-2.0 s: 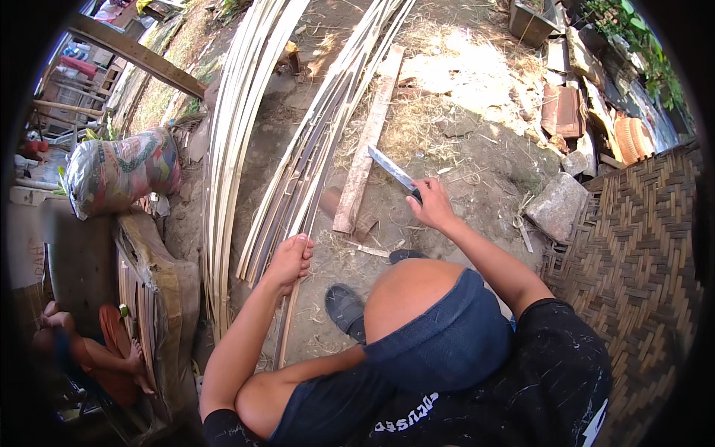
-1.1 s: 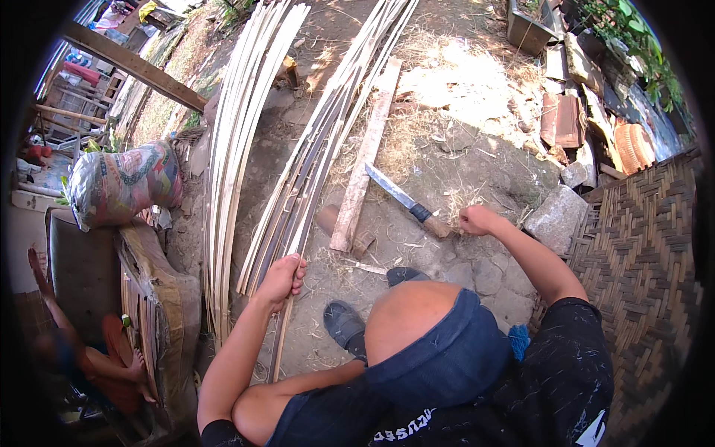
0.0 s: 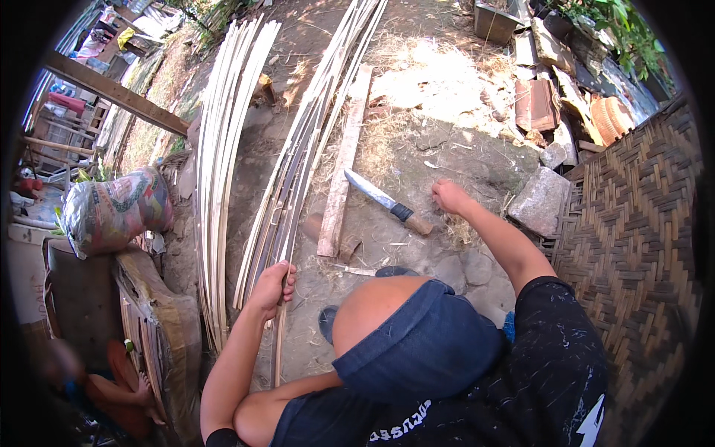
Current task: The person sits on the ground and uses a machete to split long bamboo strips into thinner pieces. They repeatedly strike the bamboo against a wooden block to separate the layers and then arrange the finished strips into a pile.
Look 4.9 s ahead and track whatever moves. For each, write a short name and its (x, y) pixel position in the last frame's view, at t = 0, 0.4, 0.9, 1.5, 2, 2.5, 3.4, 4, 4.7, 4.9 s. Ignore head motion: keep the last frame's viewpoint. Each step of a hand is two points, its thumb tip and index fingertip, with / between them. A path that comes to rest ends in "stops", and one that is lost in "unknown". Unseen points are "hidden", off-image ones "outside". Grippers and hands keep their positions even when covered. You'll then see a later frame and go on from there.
long split bamboo strip: (292, 223) (289, 219) (291, 227) (285, 221) (288, 225) (293, 229) (298, 241) (299, 239) stops
thin bamboo tying fiber: hidden hidden hidden (462, 203) (492, 157) (355, 219) (325, 215) (309, 252) (323, 250) (321, 248)
left hand: (286, 261)/(294, 271) (278, 258)/(286, 268) (278, 255)/(286, 265) (274, 254)/(283, 264) (278, 255)/(286, 265) (288, 250)/(297, 261) (309, 258)/(308, 268) (311, 256)/(312, 261) (323, 250)/(323, 256) (318, 249)/(320, 257)
right hand: (435, 195)/(435, 193) (406, 194)/(401, 187) (511, 140)/(508, 144) (459, 205)/(468, 201) (503, 151)/(499, 161) (366, 212)/(362, 223) (325, 206)/(323, 217) (309, 249)/(314, 247) (329, 249)/(320, 247) (330, 246)/(324, 247)

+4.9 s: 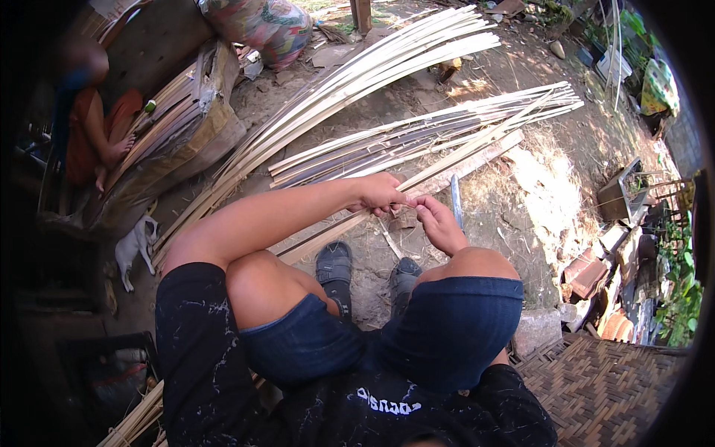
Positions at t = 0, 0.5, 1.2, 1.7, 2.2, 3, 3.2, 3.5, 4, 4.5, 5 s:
thin bamboo tying fiber: (411, 202) (433, 210) (402, 196) (399, 183) (406, 201) (403, 194) (401, 195) (398, 199) (398, 195) stops
left hand: (412, 200)/(404, 206) (400, 185)/(393, 203) (399, 188)/(402, 193) (396, 188)/(400, 191) (402, 179)/(401, 190) (407, 184)/(397, 195) (404, 186)/(395, 197) (405, 187)/(398, 198) (403, 189)/(396, 200) (400, 186)/(397, 198) (397, 185)/(396, 196)
right hand: (418, 207)/(411, 204) (444, 200)/(440, 194) (405, 189)/(400, 185) (401, 186)/(400, 172) (412, 191)/(404, 187) (411, 200)/(410, 202) (405, 197)/(403, 201) (401, 200)/(396, 207) (404, 199)/(395, 205) (404, 198)/(397, 200) (403, 193)/(398, 194)

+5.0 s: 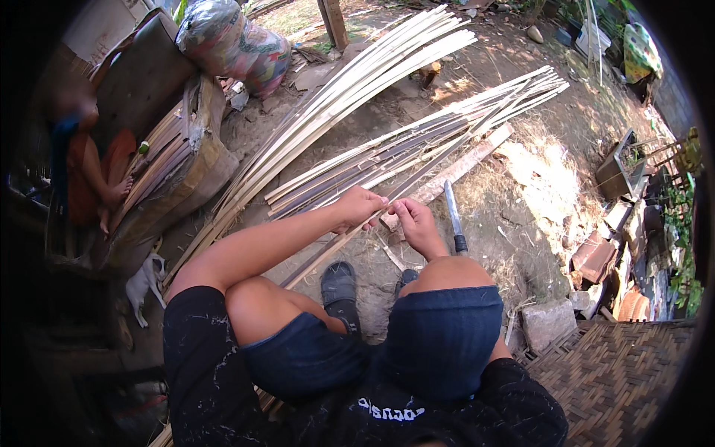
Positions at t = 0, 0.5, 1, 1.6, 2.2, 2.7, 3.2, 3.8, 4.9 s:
thin bamboo tying fiber: (387, 207) (377, 214) (382, 221) (387, 225) (390, 226) (390, 228) (388, 228) (386, 222) (372, 233)
left hand: (388, 201)/(388, 211) (388, 202)/(389, 196) (409, 205)/(405, 201) (407, 198)/(401, 202) (413, 199)/(400, 200) (407, 199)/(400, 202) (407, 197)/(401, 198) (398, 197)/(396, 197) (398, 208)/(393, 207)
right hand: (394, 208)/(389, 209) (378, 221)/(376, 226) (394, 219)/(386, 225) (399, 220)/(400, 215) (399, 221)/(402, 216) (398, 223)/(398, 220) (395, 221)/(395, 220) (390, 220)/(398, 214) (384, 226)/(387, 208)

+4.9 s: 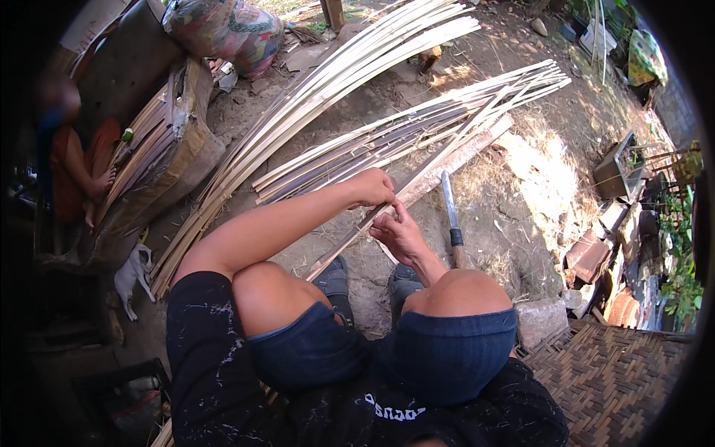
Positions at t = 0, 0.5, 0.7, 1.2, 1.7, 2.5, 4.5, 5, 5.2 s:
long split bamboo strip: (395, 197) (397, 198) (397, 197) (405, 202) (402, 198) (400, 201) (267, 57) (256, 86) (271, 99)
thin bamboo tying fiber: (366, 226) (365, 231) (364, 230) (366, 235) (354, 240) hidden hidden hidden hidden
left hand: (395, 200)/(390, 198) (393, 204)/(386, 199) (394, 200)/(391, 194) (389, 208)/(391, 209) (369, 217)/(370, 220) (364, 216)/(359, 226) (250, 99)/(246, 102) (237, 109)/(233, 103) (249, 116)/(238, 97)
right hand: (379, 219)/(383, 199) (380, 220)/(381, 201) (380, 217)/(380, 198) (387, 224)/(386, 200) (404, 199)/(406, 203) (403, 194)/(410, 201) (372, 123)/(374, 119) (456, 195)/(454, 197) (460, 210)/(464, 207)

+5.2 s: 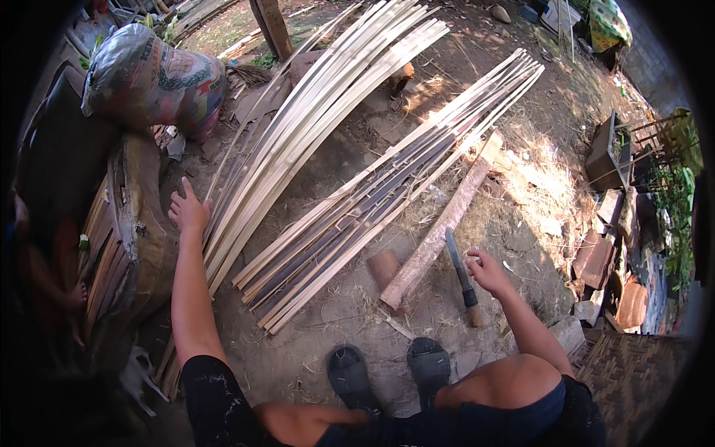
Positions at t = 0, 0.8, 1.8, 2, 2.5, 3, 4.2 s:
machete with wooden handle: (464, 279) (457, 271) (461, 265) (408, 320) (420, 290) (426, 283) (421, 279)
long bamboo strip with dark skin: hidden (381, 211) (391, 233) (389, 233) (388, 235) (385, 235) (376, 227)
left hand: (204, 201)/(186, 181) (321, 252)/(311, 244) (324, 295)/(329, 305) (322, 293)/(326, 305) (322, 295)/(326, 305) (320, 293)/(324, 302) (325, 295)/(321, 300)
right hand: (466, 262)/(469, 254) (456, 295)/(466, 282) (460, 284)/(467, 264) (434, 317)/(437, 294) (425, 320)/(428, 296) (428, 311)/(432, 287) (431, 300)/(437, 278)

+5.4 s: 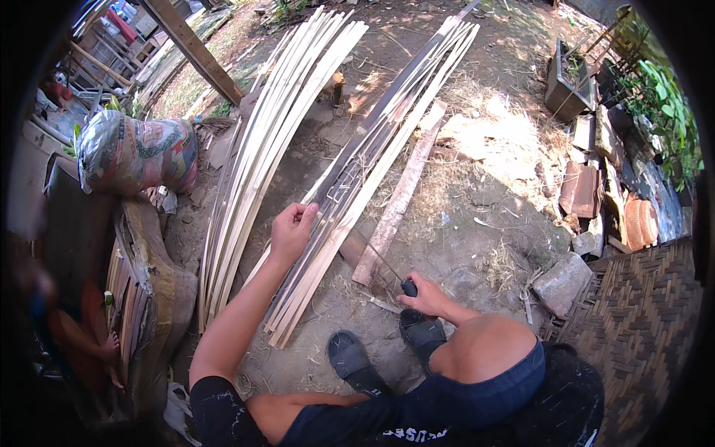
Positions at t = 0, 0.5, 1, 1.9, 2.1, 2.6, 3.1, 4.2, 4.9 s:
machete with wooden handle: (394, 274) (383, 310) (375, 298) (385, 233) (372, 285) (372, 280) (371, 288) (419, 260) (416, 237)
long bamboo strip with dark skin: (341, 162) (397, 210) (418, 196) (405, 190) (406, 190) (404, 193) (405, 193) (411, 187) (400, 211)
left hand: (315, 206)/(313, 218) (401, 223)/(390, 219) (413, 203)/(409, 201) (406, 198)/(403, 201) (409, 197)/(405, 197) (413, 195)/(408, 201) (414, 197)/(409, 201) (350, 246)/(340, 235) (335, 310)/(339, 319)
right hand: (401, 298)/(407, 280) (406, 329)/(399, 318) (409, 328)/(406, 331) (409, 269)/(408, 267) (401, 311)/(399, 308) (400, 303)/(399, 293) (403, 304)/(402, 288) (420, 278)/(426, 276) (418, 264)/(421, 252)

